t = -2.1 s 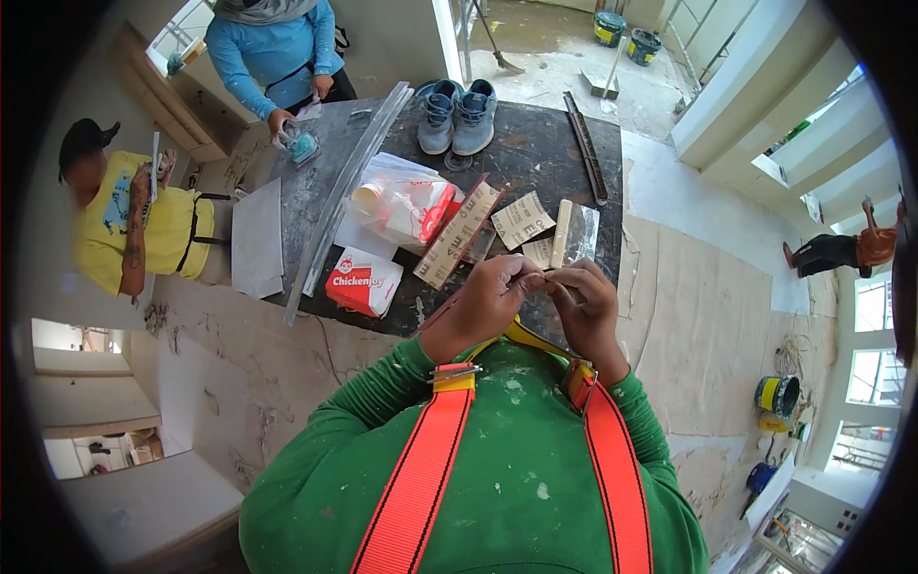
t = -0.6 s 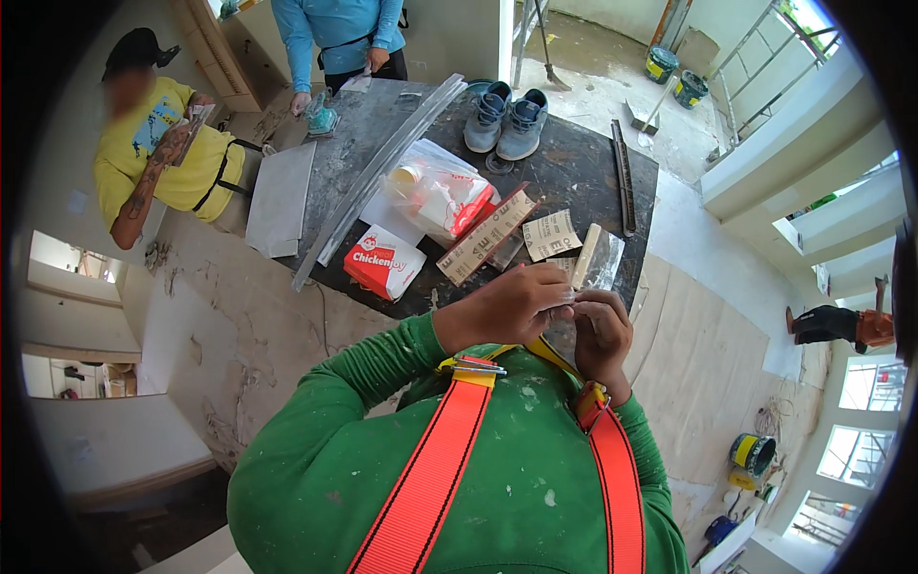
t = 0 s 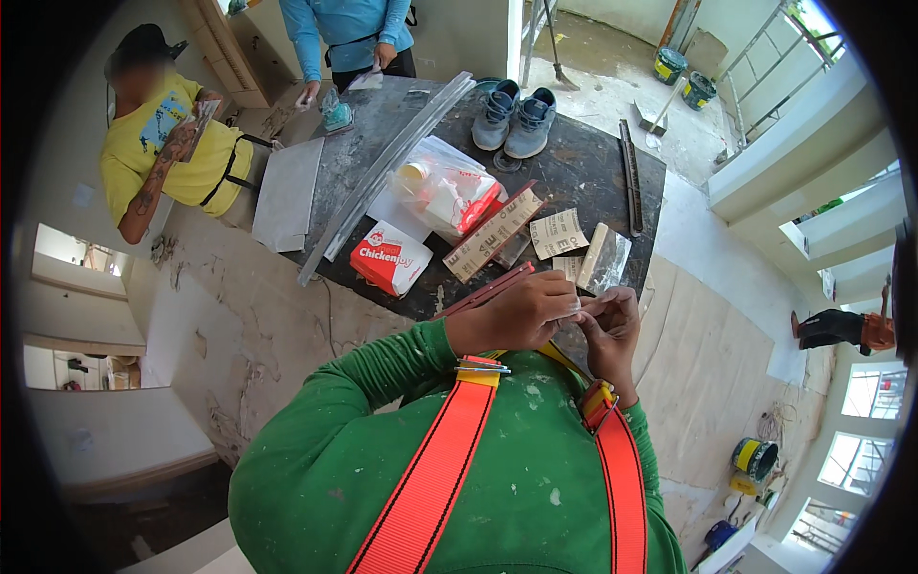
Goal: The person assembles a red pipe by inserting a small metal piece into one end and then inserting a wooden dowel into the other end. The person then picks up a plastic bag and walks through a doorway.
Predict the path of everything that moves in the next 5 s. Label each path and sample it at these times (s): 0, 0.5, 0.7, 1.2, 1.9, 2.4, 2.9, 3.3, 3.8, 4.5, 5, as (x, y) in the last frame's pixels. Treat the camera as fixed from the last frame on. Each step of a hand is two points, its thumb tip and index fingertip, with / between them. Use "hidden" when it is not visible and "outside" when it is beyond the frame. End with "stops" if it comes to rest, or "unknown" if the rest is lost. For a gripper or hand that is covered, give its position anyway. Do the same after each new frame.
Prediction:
red pipe-like roll: (488, 291) (488, 291) (488, 291) (488, 291) (488, 291) (463, 296) (462, 301) (464, 304) (476, 295) (527, 272) (541, 252)
small clear plastic scrap: (581, 311) (567, 304) (555, 311) (523, 292) (518, 281) (511, 278) hidden hidden hidden hidden hidden
left hand: (575, 318)/(570, 314) (566, 304)/(555, 306) (554, 309)/(542, 312) (516, 297)/(511, 290) (515, 284)/(513, 274) (515, 288)/(512, 276) (517, 286)/(514, 278) (517, 286)/(513, 280) (499, 302)/(495, 278) (503, 282)/(514, 271) (501, 292)/(504, 254)
right hand: (576, 311)/(595, 298) (563, 313)/(560, 306) (554, 319)/(549, 315) (536, 290)/(537, 290) (536, 279)/(524, 270) (527, 282)/(524, 281) (526, 272)/(528, 271) (523, 277)/(527, 269) (582, 291)/(593, 296) (577, 407)/(580, 413) (557, 444)/(554, 449)

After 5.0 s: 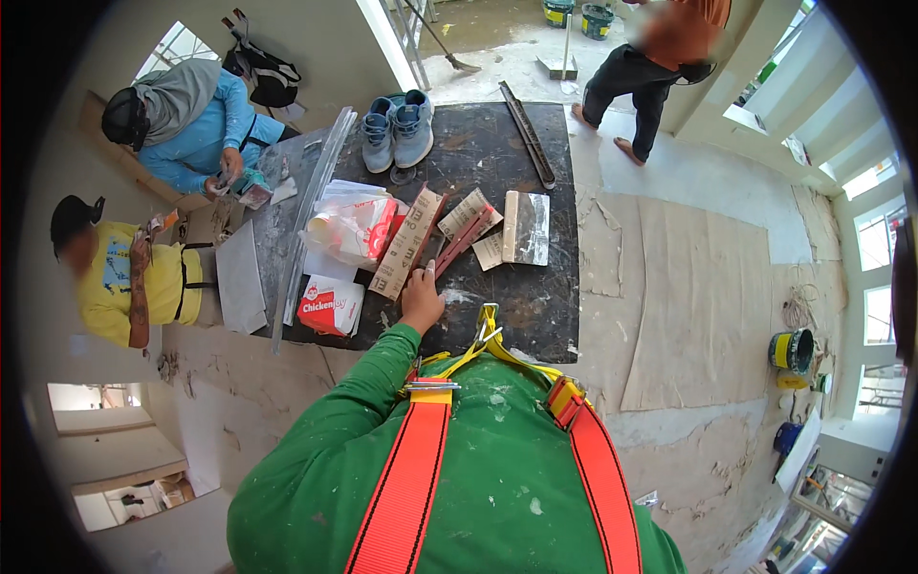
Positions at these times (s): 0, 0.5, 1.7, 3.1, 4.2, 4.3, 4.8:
left hand: (442, 297)/(429, 262) (423, 370)/(423, 363) (356, 444)/(359, 448) (320, 383)/(322, 386) (325, 224)/(337, 198) (333, 227)/(340, 200) (328, 235)/(325, 227)
right hand: (570, 417)/(570, 423) (608, 363)/(606, 366) (491, 380)/(497, 387) (428, 386)/(437, 391) (312, 279)/(327, 265) (317, 281)/(332, 269) (338, 271)/(346, 274)

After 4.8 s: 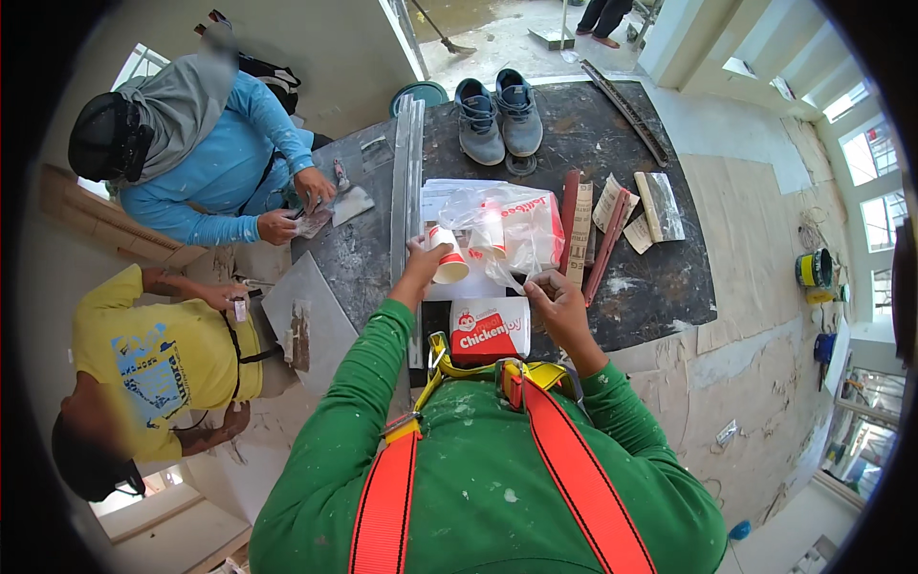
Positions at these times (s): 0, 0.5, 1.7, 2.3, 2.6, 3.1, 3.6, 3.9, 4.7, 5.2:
translucent plastic bag with red print: (514, 237) (523, 251) (505, 267) (479, 268) (479, 266) (474, 276) (477, 279) (494, 268) (498, 267) (450, 295)
red and white paper cup: (446, 254) (494, 287) (478, 240) (467, 238) (481, 250) (469, 268) (478, 271) (494, 254) (484, 261) hidden
red and white paper cup: (489, 232) hidden hidden hidden (470, 277) (477, 295) (476, 299) (489, 288) (485, 290) hidden
red and white Chickenjoy box: (489, 330) (489, 330) (489, 330) (489, 330) (489, 330) (489, 330) (470, 335) (469, 338) (546, 363) (444, 304)
left hand: (449, 246)/(426, 237) (481, 259)/(506, 267) (445, 216)/(429, 214) (410, 243)/(408, 242) (413, 253)/(403, 218) (405, 273)/(402, 241) (415, 286)/(406, 254) (448, 323)/(420, 302) (442, 287)/(414, 260) (413, 279)/(392, 234)
right hand: (525, 287)/(527, 289) (533, 310)/(542, 311) (536, 281)/(543, 283) (545, 241)/(540, 229) (555, 237)/(548, 217) (523, 324)/(541, 323) (508, 322)/(507, 322) (499, 325)/(501, 325) (596, 364)/(588, 350) (499, 296)/(531, 270)

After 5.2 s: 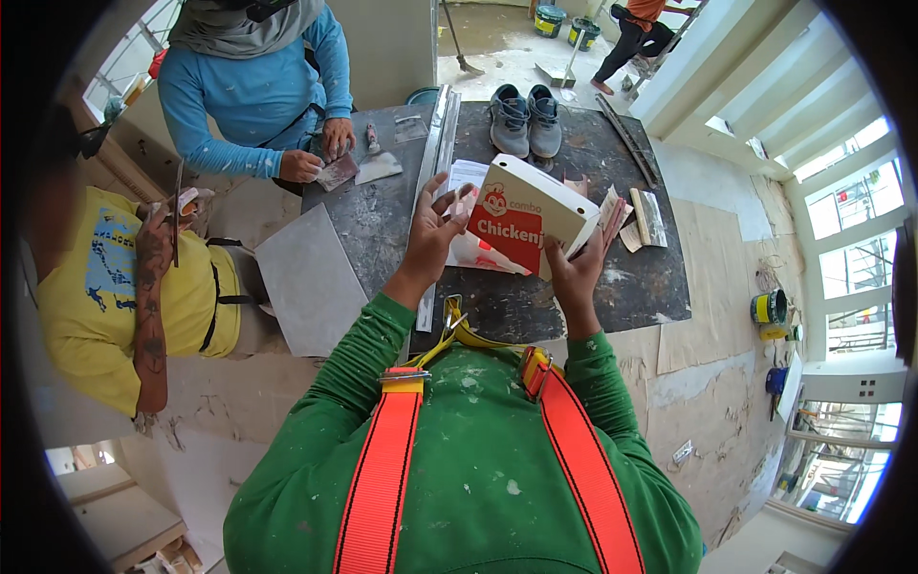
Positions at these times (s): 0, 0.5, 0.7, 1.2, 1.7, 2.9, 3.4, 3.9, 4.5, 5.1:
translucent plastic bag with red print: (480, 251) (483, 268) (489, 261) (474, 223) (480, 219) (471, 227) (495, 216) (478, 225) (480, 261) (480, 288)
red and white Chickenjoy box: (529, 215) (495, 220) (479, 222) (472, 221) (474, 220) hidden hidden (477, 223) (477, 269) (476, 291)
left hand: (466, 218)/(448, 178) (474, 241)/(474, 192) (478, 240)/(479, 190) (477, 231)/(466, 185) (477, 231)/(468, 187) (494, 227)/(492, 209) (505, 232)/(480, 199) (449, 222)/(449, 208) (463, 232)/(465, 221) (472, 261)/(474, 240)
right hand: (551, 236)/(576, 220) (505, 211)/(535, 214) (486, 209)/(521, 212) (495, 212)/(503, 193) (510, 197)/(513, 193) (491, 197)/(491, 192) (508, 226)/(509, 229) (490, 204)/(488, 195) (484, 228)/(488, 218) (476, 260)/(478, 251)

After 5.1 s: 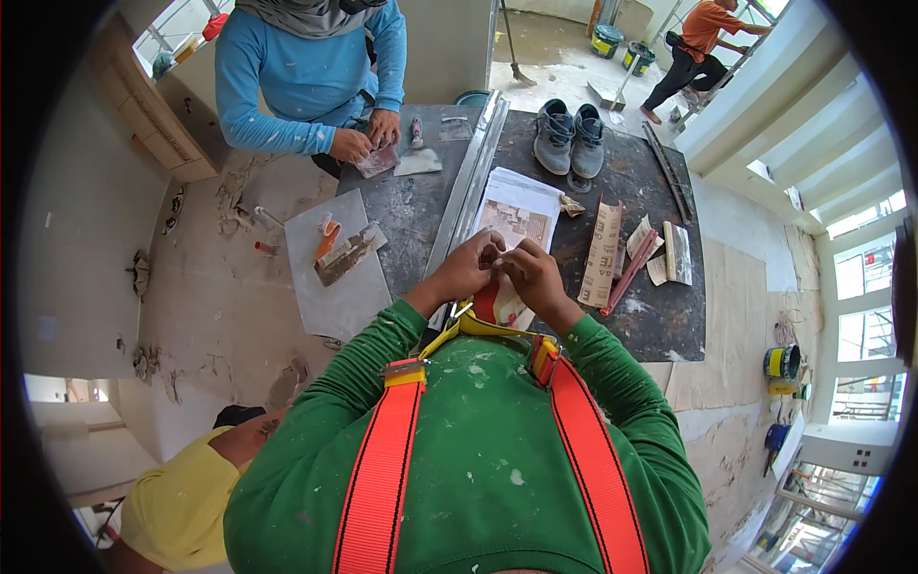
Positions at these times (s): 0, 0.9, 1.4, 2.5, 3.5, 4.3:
translucent plastic bag with red print: (501, 297) (502, 278) (490, 283) stops
red and white Chickenjoy box: (495, 298) (500, 285) (490, 287) (487, 280) (485, 281) (493, 288)
left hand: (497, 270)/(502, 249) (494, 278)/(493, 266) (477, 290)/(479, 282) (479, 269)/(481, 280) (478, 264)/(478, 276) (493, 280)/(490, 273)
right hand: (501, 269)/(504, 260) (511, 268)/(503, 272) (499, 289)/(496, 286) (510, 268)/(498, 270) (488, 289)/(491, 281) (512, 278)/(511, 268)

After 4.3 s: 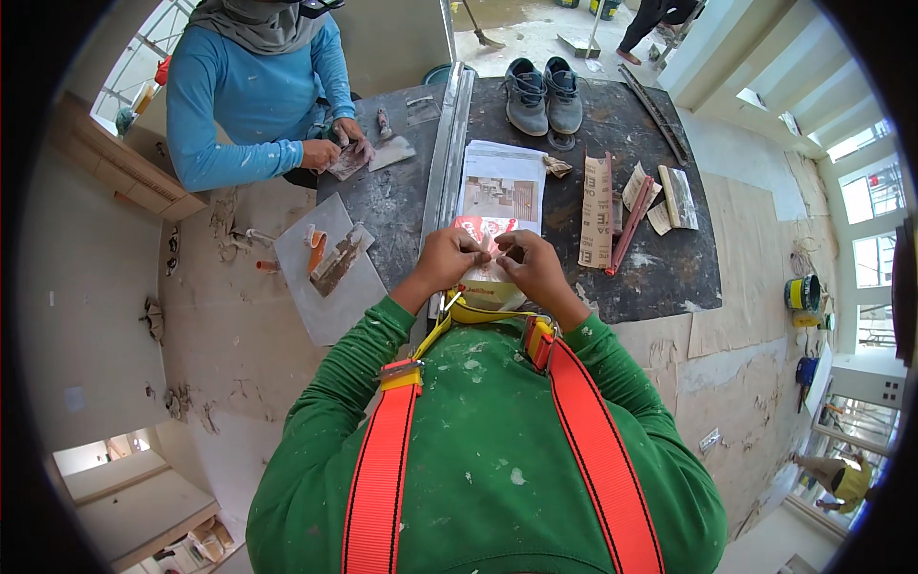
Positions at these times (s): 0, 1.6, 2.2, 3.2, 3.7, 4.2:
translucent plastic bag with red print: (486, 263) (481, 259) (435, 314) (327, 513) (412, 539) (296, 515)
red and white Chickenjoy box: (486, 268) (479, 256) (431, 312) (328, 511) (308, 514) (296, 515)
left hand: (485, 260)/(481, 253) (491, 280)/(491, 270) (455, 344)/(451, 329) (342, 536)/(338, 536) (403, 533)/(412, 538) (303, 527)/(307, 527)
right hand: (503, 255)/(500, 245) (498, 269)/(492, 274) (463, 313)/(461, 323) (311, 437)/(307, 426) (249, 430)/(248, 418) (231, 406)/(233, 399)

